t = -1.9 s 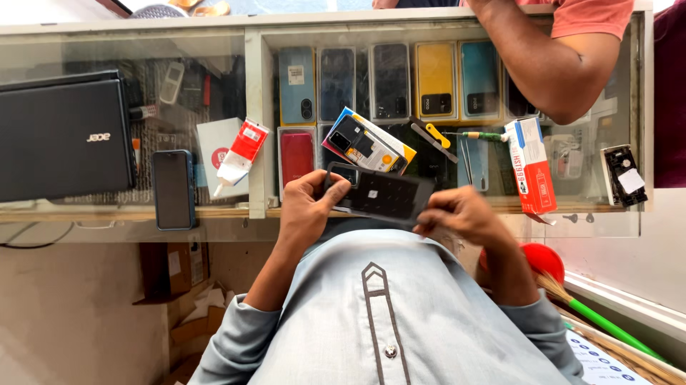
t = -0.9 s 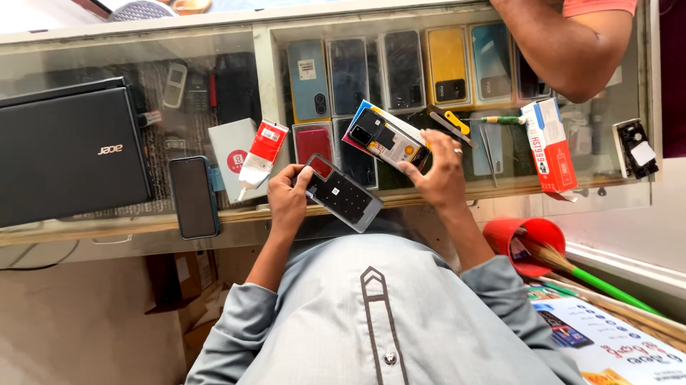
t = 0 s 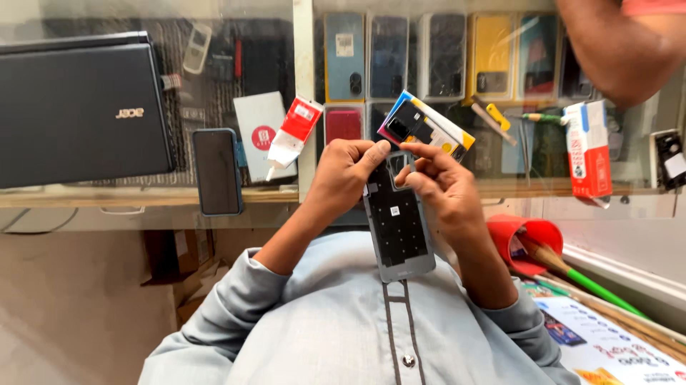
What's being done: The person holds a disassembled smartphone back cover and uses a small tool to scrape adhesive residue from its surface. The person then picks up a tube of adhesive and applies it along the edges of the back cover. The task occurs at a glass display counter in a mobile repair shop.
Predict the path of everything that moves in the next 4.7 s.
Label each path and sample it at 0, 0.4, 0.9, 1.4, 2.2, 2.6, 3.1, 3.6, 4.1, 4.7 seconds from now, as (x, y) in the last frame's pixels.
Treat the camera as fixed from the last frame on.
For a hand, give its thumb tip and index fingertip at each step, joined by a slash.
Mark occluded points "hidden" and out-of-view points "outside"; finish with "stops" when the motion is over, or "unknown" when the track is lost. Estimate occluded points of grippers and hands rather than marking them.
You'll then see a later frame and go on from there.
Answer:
dark smartphone back cover: (398, 217) (421, 214) (444, 205) (446, 208) (454, 218) (453, 216) (449, 215) (452, 218) (455, 217) (453, 205)
left hand: (385, 145)/(386, 167) (414, 143)/(405, 155) (437, 132)/(433, 145) (436, 131)/(438, 151) (448, 138)/(433, 159) (452, 143)/(441, 154) (444, 138)/(432, 157) (448, 138)/(436, 158) (452, 140)/(445, 158) (447, 129)/(436, 149)
right hand: (413, 179)/(407, 152) (414, 159)/(409, 159) (432, 144)/(425, 149) (436, 144)/(426, 153) (445, 152)/(436, 160) (440, 147)/(434, 158) (438, 158)/(434, 157) (445, 157)/(438, 158) (447, 145)/(443, 164) (445, 143)/(438, 153)

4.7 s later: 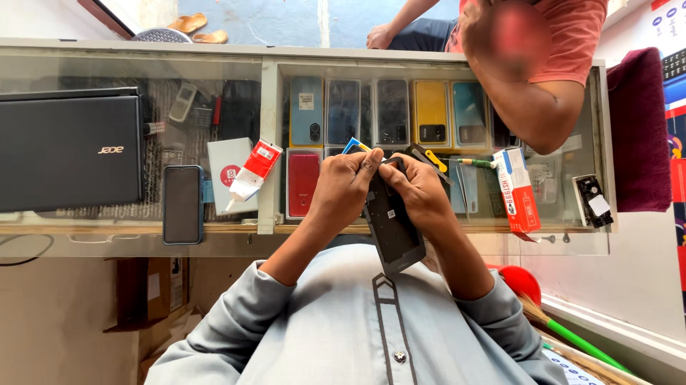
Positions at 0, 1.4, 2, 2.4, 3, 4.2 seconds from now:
dark smartphone back cover: (393, 218) (391, 209) (386, 215) (375, 202) (371, 211) (367, 213)
left hand: (379, 151)/(376, 170) (371, 144)/(371, 164) (371, 151)/(372, 176) (350, 180)/(349, 188) (358, 189)/(365, 192) (351, 170)/(364, 182)
right hand: (385, 167)/(382, 176) (388, 188)/(385, 189) (390, 193)/(381, 193) (403, 202)/(400, 200) (396, 204)/(399, 192) (424, 250)/(436, 265)

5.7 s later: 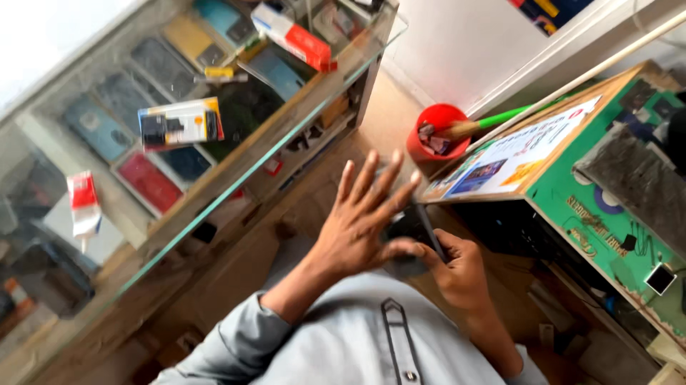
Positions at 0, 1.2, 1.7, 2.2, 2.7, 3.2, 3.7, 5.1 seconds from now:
dark smartphone back cover: (420, 228) (142, 176) (147, 189) stops
red and white adhesive tube: (84, 205) (84, 205) (85, 193) (190, 148) (192, 135) (189, 128) (189, 154) (208, 117)
small white tube cap: (85, 245) (85, 245) hidden hidden hidden hidden hidden (99, 168)
left hand: (418, 235)/(409, 169) (77, 210)/(80, 214) (67, 218)/(58, 217) (130, 171)/(151, 169) (131, 156)/(152, 153) (138, 154)/(158, 158) (148, 157)/(166, 169) (123, 165)/(125, 162)
right hand: (415, 249)/(412, 245) (217, 148)/(216, 141) (156, 182)/(153, 176) (129, 112)/(136, 115) (130, 110)/(132, 124) (136, 110)/(137, 139) (124, 151)/(134, 142) (170, 104)/(169, 126)

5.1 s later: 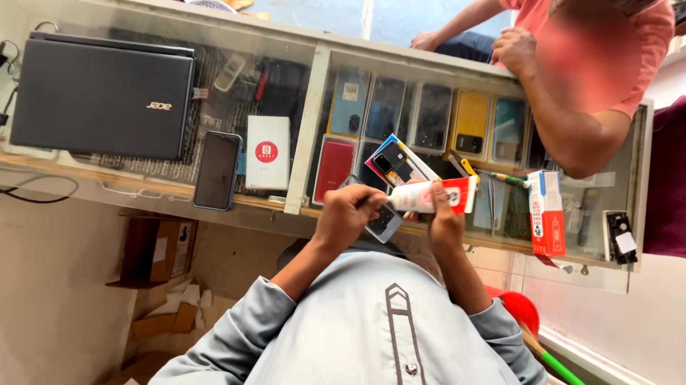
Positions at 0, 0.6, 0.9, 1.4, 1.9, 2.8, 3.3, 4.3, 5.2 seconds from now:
dark smartphone back cover: (379, 219) (379, 219) (372, 211) (371, 196) (406, 205) (449, 223) (445, 234) (429, 245) (440, 246)
red and white adhesive tube: (431, 196) (425, 198) (409, 202) (431, 196) (478, 187) (452, 210) (472, 189) (449, 195) (451, 199)
small white tube cap: (383, 199) (320, 158) (310, 163) stops
left hand: (383, 199)/(384, 196) (326, 168)/(320, 154) (360, 205)/(346, 184) (355, 184)/(352, 179) (349, 148)/(388, 144) (367, 150)/(433, 131) (362, 165)/(433, 138) (342, 166)/(419, 134) (344, 165)/(418, 136)
right hand: (439, 185)/(416, 188) (432, 188)/(404, 187) (416, 195)/(392, 189) (439, 185)/(411, 179) (498, 173)/(449, 162) (453, 200)/(447, 173) (485, 171)/(438, 159) (465, 182)/(427, 167) (466, 189)/(434, 170)

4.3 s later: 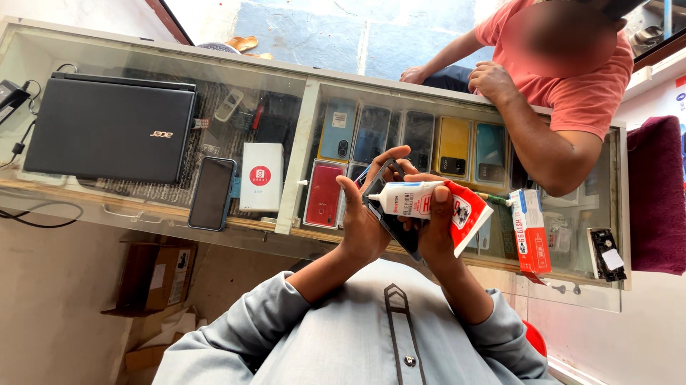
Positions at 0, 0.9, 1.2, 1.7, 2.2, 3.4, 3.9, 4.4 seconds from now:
red and white adhesive tube: (431, 204) (431, 207) (426, 209) (426, 204) (427, 202) (439, 193) stops
right hand: (444, 192)/(411, 181) (444, 197)/(417, 183) (438, 196)/(417, 184) (438, 192)/(419, 182) (436, 189)/(422, 174) (448, 179)/(422, 172) (451, 179)/(426, 169) (447, 180)/(430, 168)

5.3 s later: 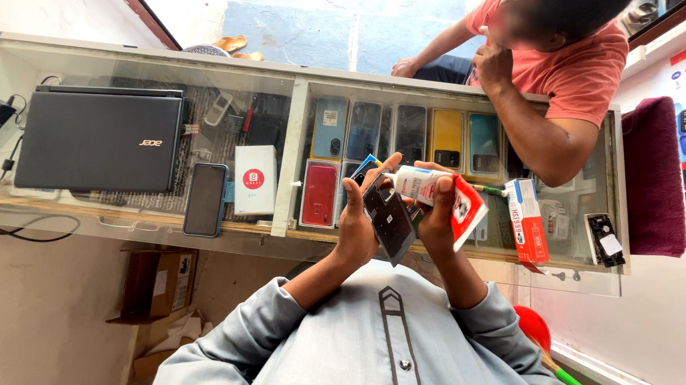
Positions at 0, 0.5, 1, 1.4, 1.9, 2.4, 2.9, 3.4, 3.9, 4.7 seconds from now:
red and white adhesive tube: (438, 194) (444, 189) (438, 190) (433, 190) (436, 189) (428, 189) (427, 190) (411, 197) (426, 185) (431, 188)
right hand: (450, 182)/(426, 167) (454, 176)/(422, 166) (449, 179)/(422, 170) (439, 173)/(424, 165) (431, 174)/(411, 163) (434, 172)/(412, 170) (433, 174)/(413, 168) (407, 184)/(412, 170) (429, 171)/(410, 168) (436, 171)/(417, 169)

